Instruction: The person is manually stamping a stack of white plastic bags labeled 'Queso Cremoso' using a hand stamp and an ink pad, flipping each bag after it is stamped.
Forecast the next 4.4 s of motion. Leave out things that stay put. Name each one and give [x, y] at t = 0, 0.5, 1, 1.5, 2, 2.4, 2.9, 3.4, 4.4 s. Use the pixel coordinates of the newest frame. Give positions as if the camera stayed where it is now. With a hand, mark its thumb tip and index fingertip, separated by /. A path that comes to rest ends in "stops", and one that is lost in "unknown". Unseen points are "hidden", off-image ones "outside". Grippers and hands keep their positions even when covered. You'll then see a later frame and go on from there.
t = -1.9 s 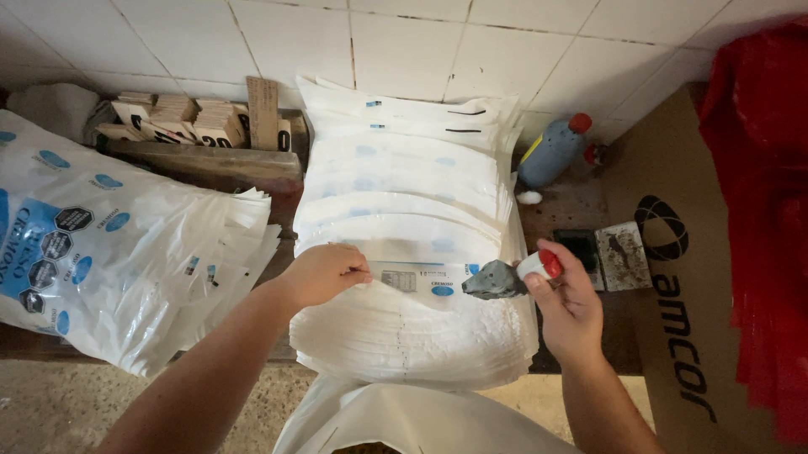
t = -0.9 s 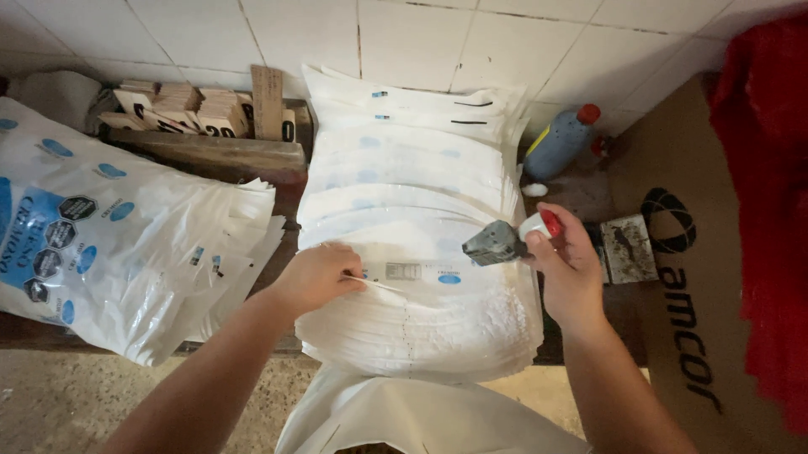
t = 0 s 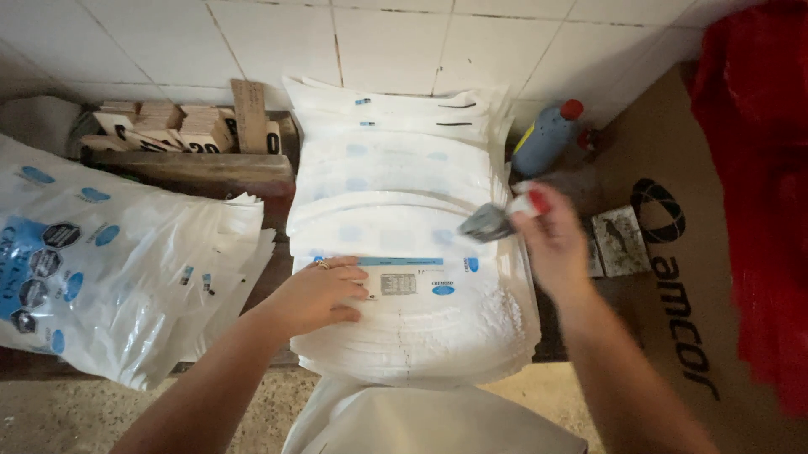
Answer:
hand stamp with red knob: [502, 217] [588, 227] [594, 211] [435, 266] [488, 238] [460, 273] [463, 233] [596, 221] [431, 273]
left hand: [357, 314]/[361, 296] [375, 293]/[368, 293] [383, 288]/[365, 277] [374, 218]/[376, 198] [348, 297]/[340, 292] [358, 241]/[339, 240] [349, 308]/[355, 294] [358, 303]/[360, 292] [363, 304]/[375, 254]
right hand: [516, 210]/[530, 185] [601, 225]/[618, 203] [603, 214]/[621, 192] [439, 271]/[447, 240] [506, 230]/[518, 202] [475, 274]/[485, 238] [472, 226]/[484, 198] [605, 222]/[620, 195] [437, 277]/[443, 245]

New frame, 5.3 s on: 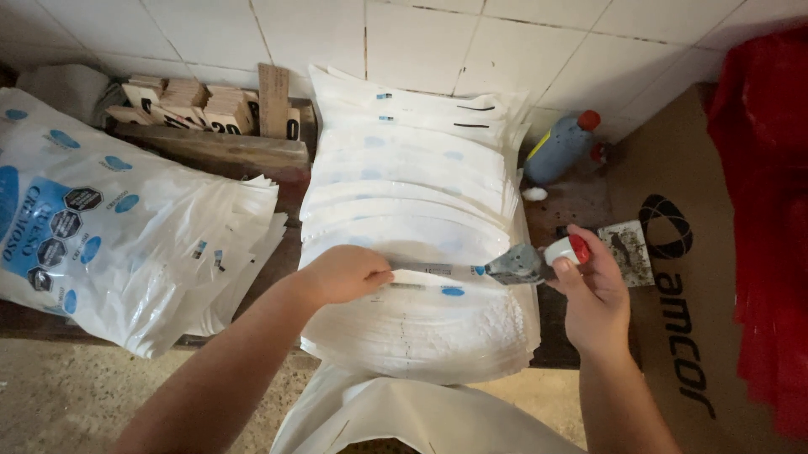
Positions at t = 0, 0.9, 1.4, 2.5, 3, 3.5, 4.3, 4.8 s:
hand stamp with red knob: [534, 260] [530, 221] [602, 237] [462, 253] [494, 284] [504, 274] [498, 283] [440, 258]
left hand: [390, 272]/[373, 282] [372, 310]/[378, 291] [375, 245]/[367, 249] [363, 310]/[374, 292] [367, 270]/[372, 257] [374, 284]/[367, 281] [399, 284]/[373, 291] [402, 267]/[411, 252]
right hand: [561, 260]/[571, 230] [546, 218]/[559, 195] [606, 239]/[623, 216] [469, 253]/[481, 224] [510, 284]/[525, 249] [532, 280]/[548, 244] [520, 291]/[538, 256] [442, 266]/[450, 237]

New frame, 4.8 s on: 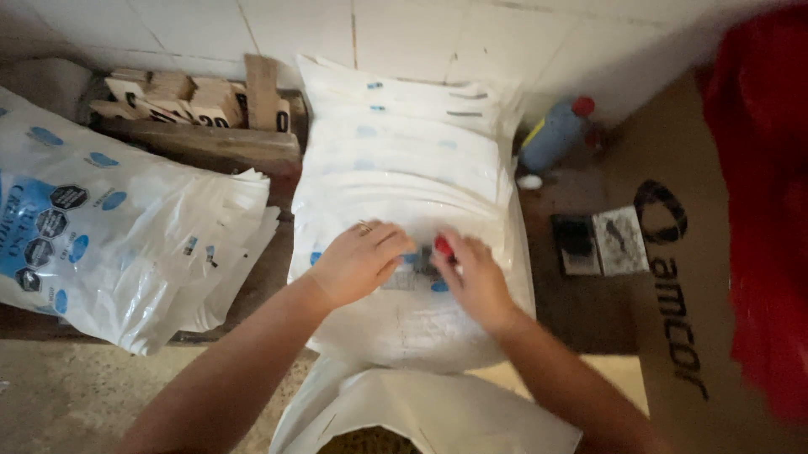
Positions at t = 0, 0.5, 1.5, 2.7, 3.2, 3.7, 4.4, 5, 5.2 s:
hand stamp with red knob: [434, 255] [600, 216] [590, 220] [546, 256] [599, 222] [599, 219] [477, 248] [513, 287] [500, 291]
left hand: [396, 264]/[405, 249] [354, 295]/[369, 288] [363, 281]/[358, 287] [359, 303]/[352, 297] [377, 274]/[352, 283] [382, 253]/[379, 207] [355, 296]/[352, 294] [364, 280]/[348, 293] [362, 277]/[353, 287]
right hand: [436, 263]/[444, 234] [610, 218]/[627, 191] [620, 224]/[634, 198] [577, 253]/[590, 226] [609, 227]/[625, 203] [611, 225]/[628, 201] [493, 252]/[506, 218] [537, 297]/[554, 257] [520, 305]/[536, 266]

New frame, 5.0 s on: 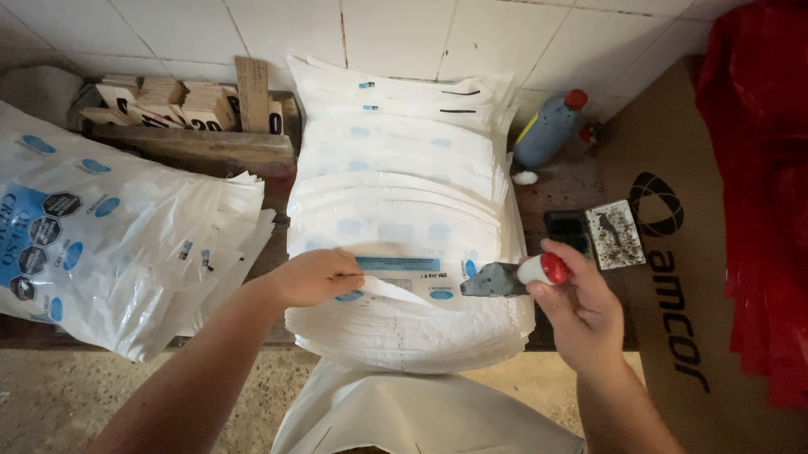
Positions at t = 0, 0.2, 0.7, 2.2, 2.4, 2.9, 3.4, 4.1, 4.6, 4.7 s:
hand stamp with red knob: [510, 276] [497, 281] [431, 266] [583, 208] [507, 244] [514, 269] [445, 256] [497, 240] [542, 272] [494, 288]
left hand: [361, 275]/[345, 288] [359, 272]/[350, 282] [347, 210]/[343, 212] [375, 326]/[381, 285] [363, 303]/[370, 294] [373, 272]/[345, 279] [412, 303]/[407, 270] [348, 309]/[354, 298] [362, 286]/[332, 278] [361, 269]/[343, 271]
right hand: [534, 285]/[550, 245] [517, 294]/[532, 254] [436, 270]/[442, 241] [596, 214]/[614, 186] [527, 252]/[544, 215] [533, 277]/[550, 238] [453, 253]/[457, 226] [528, 227]/[528, 210] [574, 268]/[574, 235] [521, 285]/[526, 248]

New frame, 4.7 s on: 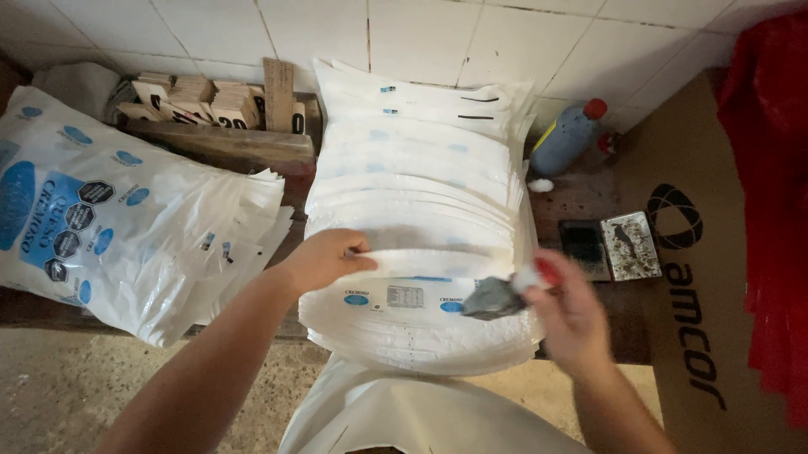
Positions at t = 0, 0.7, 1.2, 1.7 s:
hand stamp with red knob: [508, 291] [463, 282] [492, 248] [511, 284]
left hand: [376, 267]/[358, 268] [384, 243]/[371, 243] [358, 306]/[360, 301] [374, 255]/[348, 254]
right hand: [535, 289]/[541, 253] [469, 293]/[478, 258] [511, 244]/[523, 217] [531, 291]/[542, 254]

